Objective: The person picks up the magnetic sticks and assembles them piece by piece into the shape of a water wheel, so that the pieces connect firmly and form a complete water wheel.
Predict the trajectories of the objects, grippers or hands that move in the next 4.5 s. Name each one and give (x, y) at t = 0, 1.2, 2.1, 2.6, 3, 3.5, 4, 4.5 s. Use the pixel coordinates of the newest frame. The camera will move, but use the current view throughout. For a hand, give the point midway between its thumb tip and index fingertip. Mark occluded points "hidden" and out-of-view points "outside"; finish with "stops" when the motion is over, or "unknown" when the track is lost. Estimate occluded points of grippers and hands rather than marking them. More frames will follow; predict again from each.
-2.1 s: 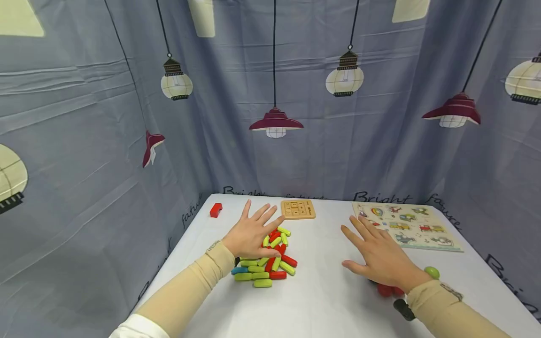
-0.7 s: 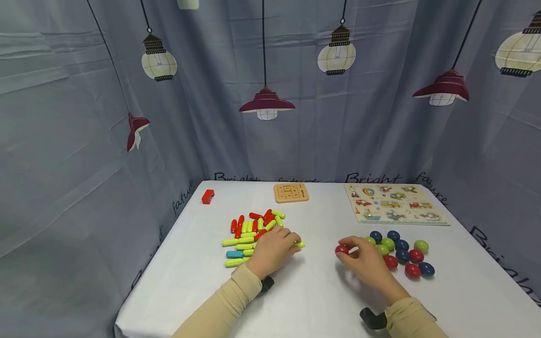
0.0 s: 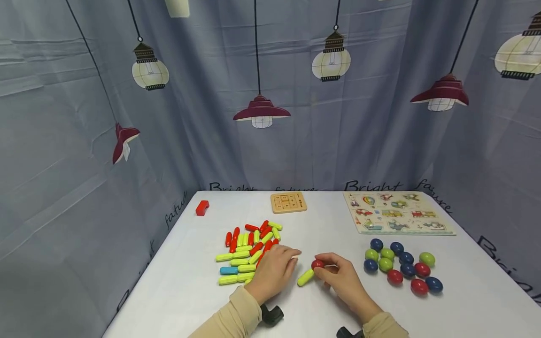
yellow magnetic stick: (305, 278) (314, 288) (325, 286) (326, 286) (327, 287) (330, 288) (330, 282) (329, 277)
red magnetic stick: hidden (303, 268) (305, 272) (305, 273) (305, 274) (305, 283) (311, 289) (315, 292)
yellow magnetic stick: hidden hidden hidden hidden hidden (302, 269) (301, 276) (302, 281)
left hand: (305, 262) (309, 270) (288, 258) (289, 260) (287, 258) (310, 271) (304, 259) (294, 263)

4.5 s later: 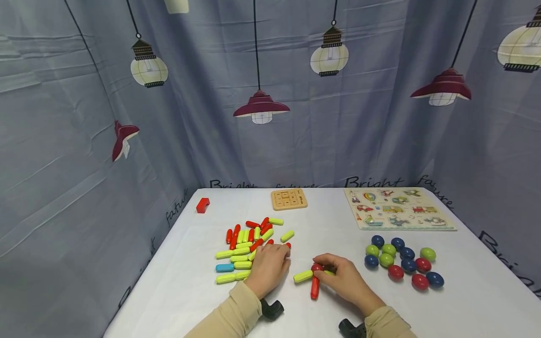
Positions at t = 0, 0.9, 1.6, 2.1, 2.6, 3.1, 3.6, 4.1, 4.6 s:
yellow magnetic stick: (330, 273) (332, 267) (333, 264) hidden hidden hidden hidden (315, 255) (311, 254)
red magnetic stick: (315, 288) (321, 285) (328, 285) (328, 284) (328, 284) (328, 285) (328, 286) (329, 272) (328, 269)
yellow magnetic stick: (303, 277) (307, 276) (313, 284) (314, 282) (313, 282) (314, 284) (316, 288) (326, 286) hidden
red magnetic stick: hidden (303, 261) (302, 272) (303, 270) (302, 271) (302, 272) (300, 279) (310, 286) (312, 285)
red magnetic stick: hidden hidden hidden (285, 247) (284, 257) (289, 255) (300, 264) (300, 271) (299, 272)
left hand: (295, 260) (307, 262) (281, 247) (288, 248) (289, 252) (295, 257) (306, 267) (299, 249) (293, 249)
right hand: (319, 268) (321, 263) (328, 259) (329, 260) (322, 266) (321, 267) stops

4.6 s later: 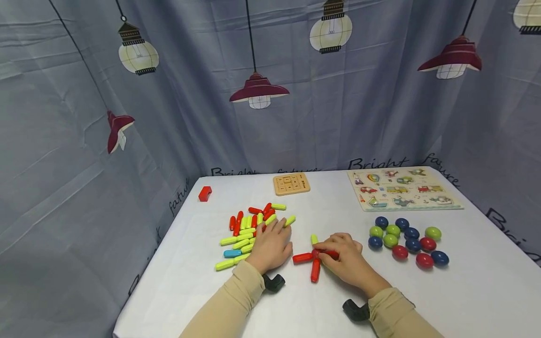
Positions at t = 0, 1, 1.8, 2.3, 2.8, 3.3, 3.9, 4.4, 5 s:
yellow magnetic stick: (314, 240) (314, 240) (309, 237) hidden hidden hidden (303, 237) hidden hidden
red magnetic stick: (331, 254) (333, 250) (333, 248) (322, 244) (320, 245) (322, 244) (325, 247) (322, 249) (319, 245)
yellow magnetic stick: hidden hidden (336, 260) (328, 256) (325, 257) (327, 257) (330, 261) (327, 261) (325, 257)
red magnetic stick: (303, 258) (308, 258) (303, 267) (300, 272) stops
yellow magnetic stick: (289, 222) (299, 241) (300, 249) (300, 254) stops
blue magnetic ball: (375, 243) (375, 243) (372, 241) (370, 240) (359, 244) (339, 239) (342, 235) (333, 240) (328, 236)
left hand: (296, 236) (303, 240) (324, 255) stops
right hand: (321, 253) (326, 251) (377, 238) (374, 241) (363, 243) (346, 237) (347, 232) (354, 230) (372, 231)

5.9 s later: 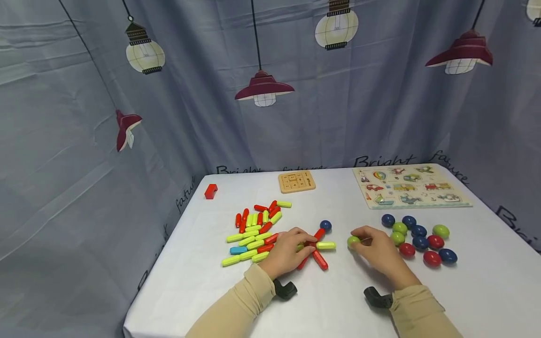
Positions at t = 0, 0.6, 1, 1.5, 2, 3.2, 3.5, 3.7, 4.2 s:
red magnetic stick: (320, 260) (323, 259) (322, 259) (325, 254) (326, 252) (328, 250) (327, 250) (327, 251) (332, 250)
red magnetic stick: (302, 263) (305, 263) (305, 264) (311, 262) (313, 260) (315, 259) (315, 259) (315, 260) (323, 262)
yellow magnetic stick: (300, 248) hidden hidden hidden hidden (304, 256) (303, 256) (304, 258) (310, 264)
blue magnetic ball: (325, 225) (327, 227) (322, 224) (317, 221) (314, 219) (314, 220) (314, 220) (313, 221) (309, 223)
green magnetic ball: (353, 242) (344, 241) (340, 242) (338, 234) (336, 230) (334, 229) stops
red magnetic ball: (407, 250) (407, 250) (390, 252) (370, 255) (349, 258) (343, 256) (344, 256) (344, 256) (349, 251)
green magnetic ball: (397, 238) (397, 238) (397, 238) (397, 238) (397, 238) (397, 238) (397, 238) (393, 239) (384, 241)
right hand: (357, 241) (349, 239) (392, 231) (401, 249) (352, 260) (359, 243) (395, 234) (396, 237) (389, 241)

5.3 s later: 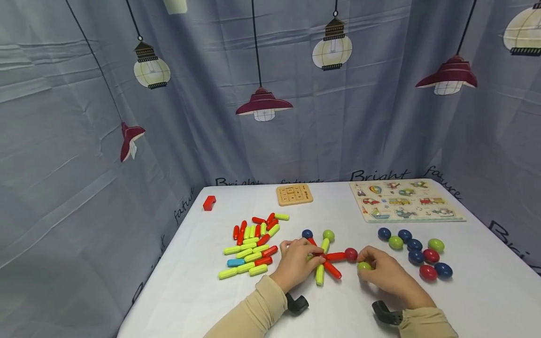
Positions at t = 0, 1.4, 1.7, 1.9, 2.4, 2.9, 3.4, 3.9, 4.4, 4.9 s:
red magnetic ball: (322, 257) (323, 257) (323, 257) (327, 258) (327, 261) (327, 262) (329, 259) (331, 260) (330, 260) (332, 265)
red magnetic stick: (332, 270) (333, 267) (333, 269) (337, 272) (338, 273) (339, 274) (343, 268) stops
yellow magnetic stick: (320, 274) (321, 272) (321, 273) (325, 275) (327, 278) (327, 278) (334, 275) (340, 275) stops
red magnetic ball: (351, 254) (351, 251) (350, 250) (354, 253) (355, 255) (355, 255) (348, 244) stops
green magnetic ball: (364, 269) (346, 278) (346, 282) (352, 285) (354, 287) (354, 287) (360, 275) (364, 269) stops
green magnetic ball: (396, 243) (396, 243) (396, 243) (392, 245) (383, 249) (375, 253) (364, 249) (360, 294) (351, 291) (354, 295)
left hand: (331, 258) (330, 255) (331, 256) (332, 258) (335, 262) (335, 263) stops
right hand: (365, 269) (349, 279) (354, 264) (386, 239) (392, 248) (377, 252) (367, 250) (361, 297) (359, 291) (432, 275)

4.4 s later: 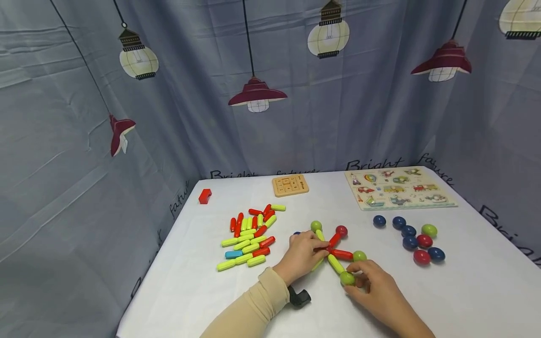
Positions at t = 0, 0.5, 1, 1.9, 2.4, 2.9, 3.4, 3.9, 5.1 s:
yellow magnetic stick: (318, 265) (318, 267) (323, 270) (334, 267) (330, 268) (330, 267) (330, 267) (330, 267) (334, 266)
yellow magnetic stick: (336, 264) (337, 267) (341, 265) (346, 256) (341, 257) (344, 258) stops
blue magnetic ball: (297, 234) hidden hidden hidden hidden (297, 260) (297, 260) (297, 260) (302, 261)
green magnetic ball: (316, 226) (315, 229) (308, 231) hidden hidden (303, 236) (303, 236) (303, 236) (307, 233)
red magnetic ball: (341, 231) (341, 233) (332, 231) (324, 226) (324, 228) (325, 228) (325, 228) (325, 228) (329, 226)
green magnetic ball: (359, 257) (361, 260) (358, 251) (353, 238) (352, 240) (352, 238) stops
green magnetic ball: (347, 279) (350, 283) (357, 277) (364, 261) (363, 263) (362, 264) (362, 264) (362, 264) (364, 257)
red magnetic ball: (422, 257) (417, 259) (403, 265) (340, 285) (332, 286) stops
red magnetic stick: (267, 242) (267, 242) (267, 242) (267, 242) (267, 242) (270, 240) (276, 238) (291, 238) (302, 244)
left hand: (336, 251) (335, 255) (336, 255) (340, 253) (338, 252) (275, 242) (282, 242) (300, 237) (313, 248)
right hand: (356, 278) (425, 260) (408, 267) (342, 290) (346, 271) (358, 235) (357, 246) (357, 246) (352, 257)

